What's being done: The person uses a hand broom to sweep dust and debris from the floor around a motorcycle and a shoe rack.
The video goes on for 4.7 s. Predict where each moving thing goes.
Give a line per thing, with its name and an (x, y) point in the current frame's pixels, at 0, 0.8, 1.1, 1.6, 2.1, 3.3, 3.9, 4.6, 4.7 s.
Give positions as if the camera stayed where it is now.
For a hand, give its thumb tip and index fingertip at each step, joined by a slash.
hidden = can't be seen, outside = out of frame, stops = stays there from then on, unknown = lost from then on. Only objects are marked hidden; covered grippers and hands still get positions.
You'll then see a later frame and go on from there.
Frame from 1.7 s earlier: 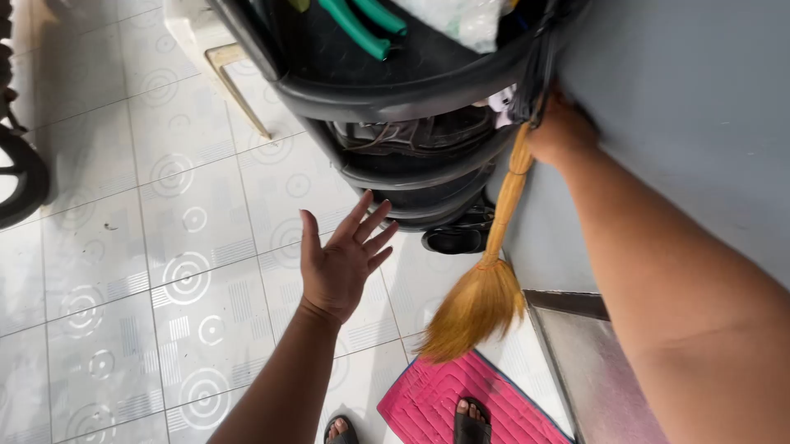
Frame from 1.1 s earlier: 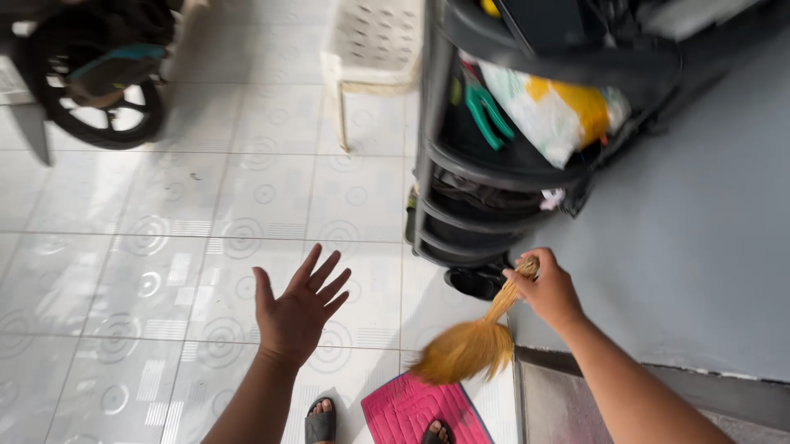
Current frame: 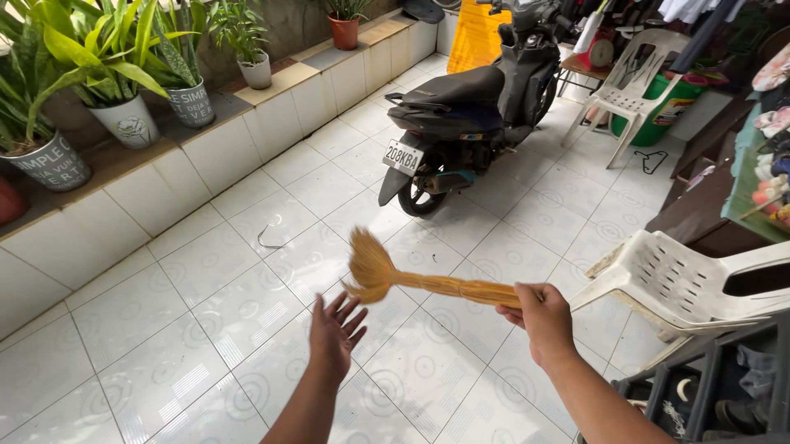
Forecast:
straw hand broom: (417, 281) (412, 126) (430, 122) (420, 112) (401, 125) (407, 135) (462, 117) (482, 140) (523, 125)
left hand: (317, 297)/(346, 292) (400, 167)/(399, 184) (371, 159)/(376, 175) (345, 129)/(357, 145) (333, 139)/(348, 154) (337, 138)/(356, 151) (336, 118)/(359, 131) (394, 107)/(412, 119) (409, 103)/(425, 115)
right hand: (520, 284)/(520, 290) (487, 191)/(487, 170) (488, 174)/(483, 152) (465, 165)/(466, 148) (454, 173)/(446, 157) (471, 166)/(451, 156) (507, 160)/(508, 145) (526, 168)/(527, 164) (553, 161)/(556, 157)

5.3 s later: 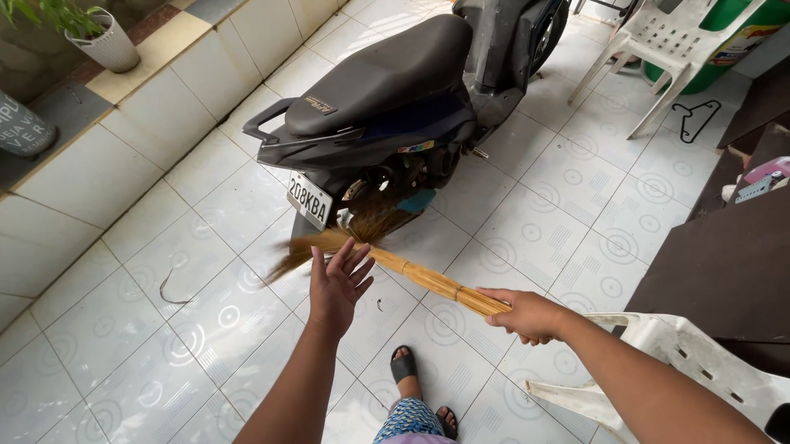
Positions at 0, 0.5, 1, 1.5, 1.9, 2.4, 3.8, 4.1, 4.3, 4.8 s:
straw hand broom: (385, 259) (477, 185) (523, 155) (460, 186) (519, 152) (408, 215) (384, 200) (346, 276) (414, 235) (549, 98)
left hand: (312, 247)/(354, 238) (339, 191)/(372, 192) (369, 179)/(394, 180) (403, 206)/(419, 200) (363, 225)/(380, 212) (313, 253)/(338, 227) (279, 330)/(308, 293) (276, 325)/(307, 288) (281, 312)/(313, 278) (359, 212)/(383, 198)
right hand: (489, 324)/(478, 291) (524, 238)/(526, 217) (544, 209)/(548, 197) (538, 211)/(526, 204) (555, 193)/(554, 185) (481, 231)/(468, 227) (462, 232)/(439, 206) (465, 276)/(436, 255) (500, 265)/(484, 239) (590, 179)/(594, 161)

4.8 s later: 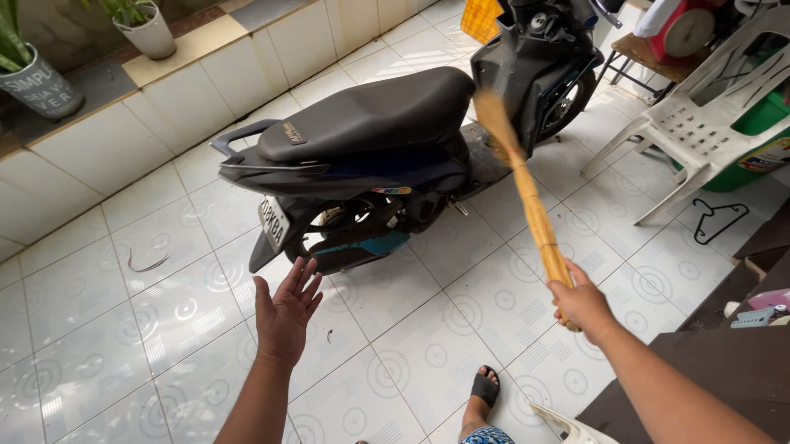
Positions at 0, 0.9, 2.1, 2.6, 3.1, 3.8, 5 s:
straw hand broom: (525, 183) (502, 192) (511, 125) (597, 142) (543, 135) (685, 183) outside
left hand: (257, 279)/(305, 260) (435, 175)/(453, 177) (453, 86)/(472, 104) (460, 82)/(479, 101) (465, 84)/(484, 103) (532, 72)/(545, 96) (749, 70)/(746, 100)
right hand: (548, 283)/(563, 261) (567, 244)/(559, 241) (544, 166)/(543, 162) (597, 181)/(606, 172) (584, 183)/(585, 175) (693, 219)/(689, 225) outside

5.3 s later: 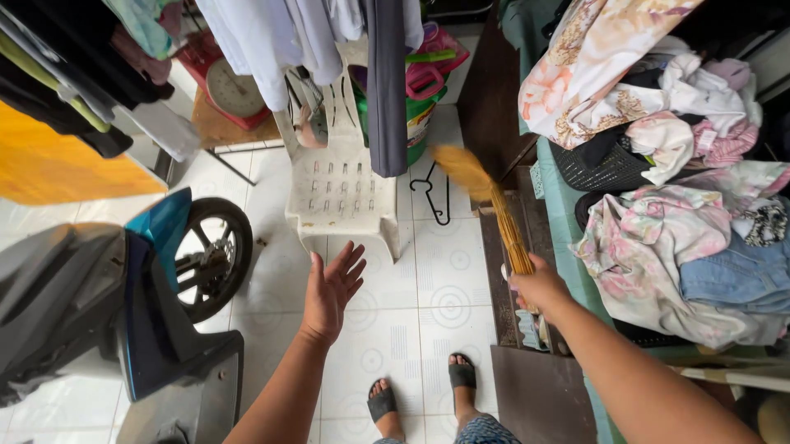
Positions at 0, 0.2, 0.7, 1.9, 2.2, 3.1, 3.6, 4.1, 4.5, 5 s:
straw hand broom: (501, 207) (487, 195) (482, 274) (394, 266) (399, 254) (401, 235) (393, 231) (387, 223) (398, 220) (413, 230)
black plastic clothes hanger: (436, 192) (436, 192) (436, 192) (436, 192) (436, 192) (436, 192) (431, 183) (433, 182) (456, 161) (499, 138)
left hand: (313, 252)/(351, 241) (323, 273)/(358, 260) (351, 298)/(378, 288) (453, 248)/(437, 225) (405, 224)/(386, 219) (397, 215)/(390, 214) (396, 223)/(389, 210) (387, 213)/(381, 196) (404, 209)/(397, 205) (427, 230)/(418, 198)
right hand: (510, 282)/(516, 260) (499, 255)/(509, 236) (502, 319)/(503, 320) (452, 235)/(447, 216) (460, 188)/(467, 166) (445, 201)/(456, 189) (430, 220)/(437, 206) (429, 218)/(439, 216) (450, 182)/(456, 192) (563, 174)/(554, 176)

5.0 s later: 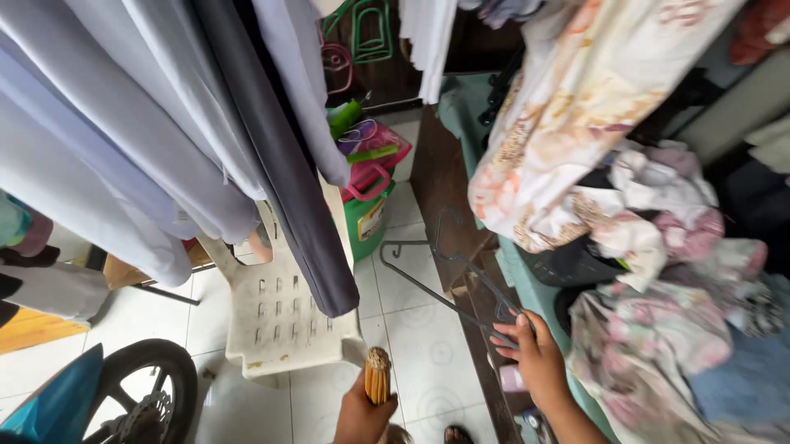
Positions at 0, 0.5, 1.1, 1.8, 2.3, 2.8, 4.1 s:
straw hand broom: (380, 407) (413, 352) (488, 326) (359, 371) (203, 371) (46, 371) hidden
black plastic clothes hanger: (451, 274) (555, 275) (665, 241) (603, 250) (546, 197) hidden hidden
left hand: (394, 404)/(380, 362) (426, 336)/(407, 276) (506, 289)/(486, 234) (380, 287)/(364, 247) (193, 186)/(167, 138) unknown
right hand: (523, 321)/(515, 313) (660, 331)/(621, 320) (730, 298)/(685, 288) (573, 253)/(574, 253) (537, 124)/(542, 143) unknown

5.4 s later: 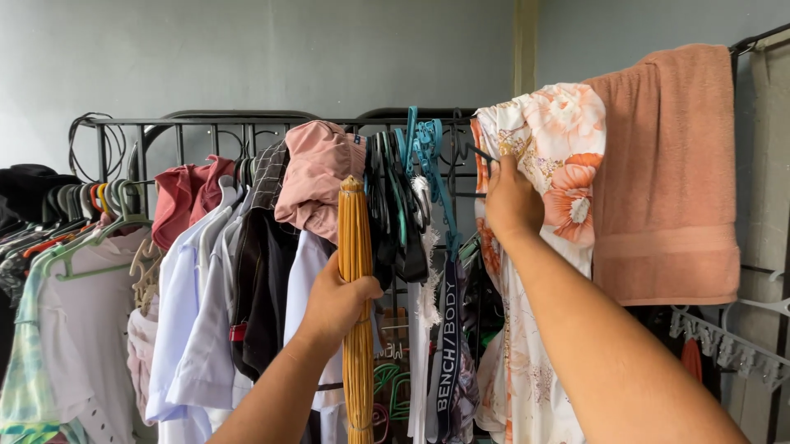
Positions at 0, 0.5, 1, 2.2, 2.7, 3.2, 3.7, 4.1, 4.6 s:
straw hand broom: (358, 352) (332, 385) outside outside outside outside outside outside outside
black plastic clothes hanger: (475, 166) (461, 184) hidden hidden hidden hidden hidden hidden hidden
left hand: (377, 289)/(372, 264) (346, 319)/(339, 294) outside outside outside outside outside outside outside
right hand: (495, 168)/(504, 170) (490, 229)/(501, 227) (410, 413)/outside outside outside outside outside outside outside

